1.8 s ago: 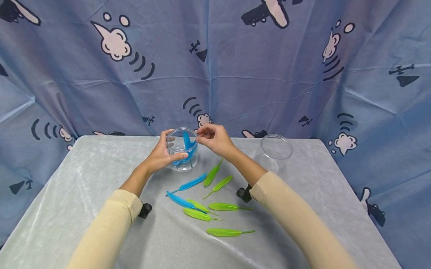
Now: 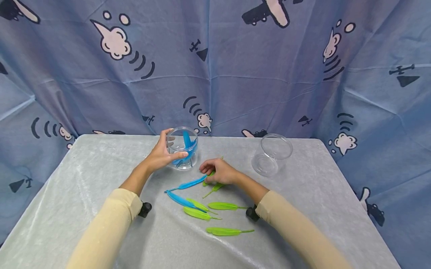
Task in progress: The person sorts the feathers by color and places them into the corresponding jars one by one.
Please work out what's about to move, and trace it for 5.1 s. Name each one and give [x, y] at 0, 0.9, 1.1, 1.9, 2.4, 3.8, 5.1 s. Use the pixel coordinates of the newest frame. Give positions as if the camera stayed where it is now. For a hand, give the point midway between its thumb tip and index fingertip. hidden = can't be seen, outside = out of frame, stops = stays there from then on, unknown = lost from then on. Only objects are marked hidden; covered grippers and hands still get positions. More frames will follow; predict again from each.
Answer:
blue feather: [191, 184] [188, 180] [188, 179] [198, 158] [202, 151] [205, 131] [191, 148]
right hand: [209, 176] [209, 175] [209, 174] [217, 152] [224, 146] [227, 128] [202, 140]

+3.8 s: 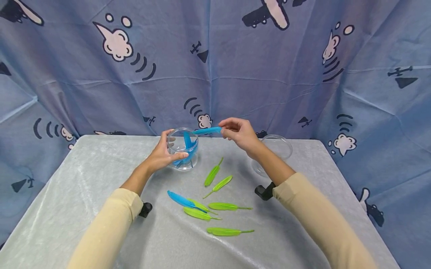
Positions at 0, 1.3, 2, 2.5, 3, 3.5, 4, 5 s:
blue feather: [205, 132] [191, 148] stops
blue feather: [182, 201] [182, 201] [182, 201] [182, 201] [182, 201] [182, 201] [183, 201] [186, 193]
right hand: [227, 129] [203, 140] [205, 143] [204, 160] [195, 181] [186, 192] [185, 193] [186, 187]

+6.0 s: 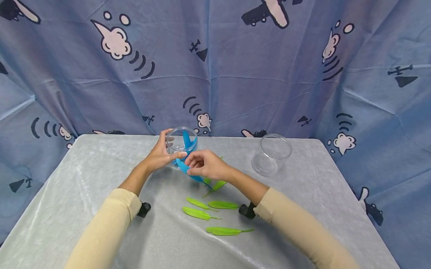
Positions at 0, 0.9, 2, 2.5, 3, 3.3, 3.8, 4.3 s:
blue feather: [191, 173] [197, 148] [198, 123] [194, 130] [188, 138] [188, 142] stops
right hand: [194, 170] [202, 142] [210, 121] [203, 128] [197, 135] [196, 136] [206, 129] [247, 115]

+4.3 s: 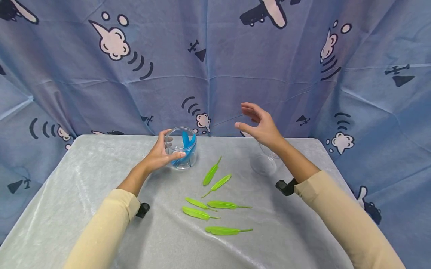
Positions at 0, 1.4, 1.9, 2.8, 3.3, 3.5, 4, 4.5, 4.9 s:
left hand: [185, 140] [185, 141] [185, 141] [184, 133] [212, 144] [219, 149] [224, 162] [220, 172] [219, 174]
right hand: [246, 115] [286, 142] [279, 146] stops

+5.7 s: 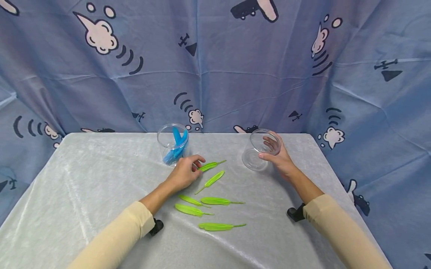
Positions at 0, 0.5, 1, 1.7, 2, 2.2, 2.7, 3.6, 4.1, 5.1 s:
green feather: [210, 166] [213, 162] [222, 147] [237, 136] [245, 134] [249, 136] [254, 140] [266, 153] stops
left hand: [211, 166] [212, 158] [219, 143] [234, 130] [241, 129] [246, 129] [255, 132] [266, 145] [253, 152] [227, 175]

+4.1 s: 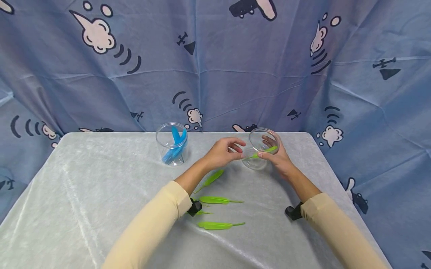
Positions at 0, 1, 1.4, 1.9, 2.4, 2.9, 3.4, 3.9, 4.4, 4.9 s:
green feather: [213, 179] [213, 179] [214, 178] [213, 179] [213, 178] [220, 171] [225, 155] [232, 138] [243, 131] [251, 136]
left hand: [251, 151] [226, 174] [226, 174] [225, 172] [226, 169] [231, 160] [233, 144] [237, 129] [246, 124] [253, 128]

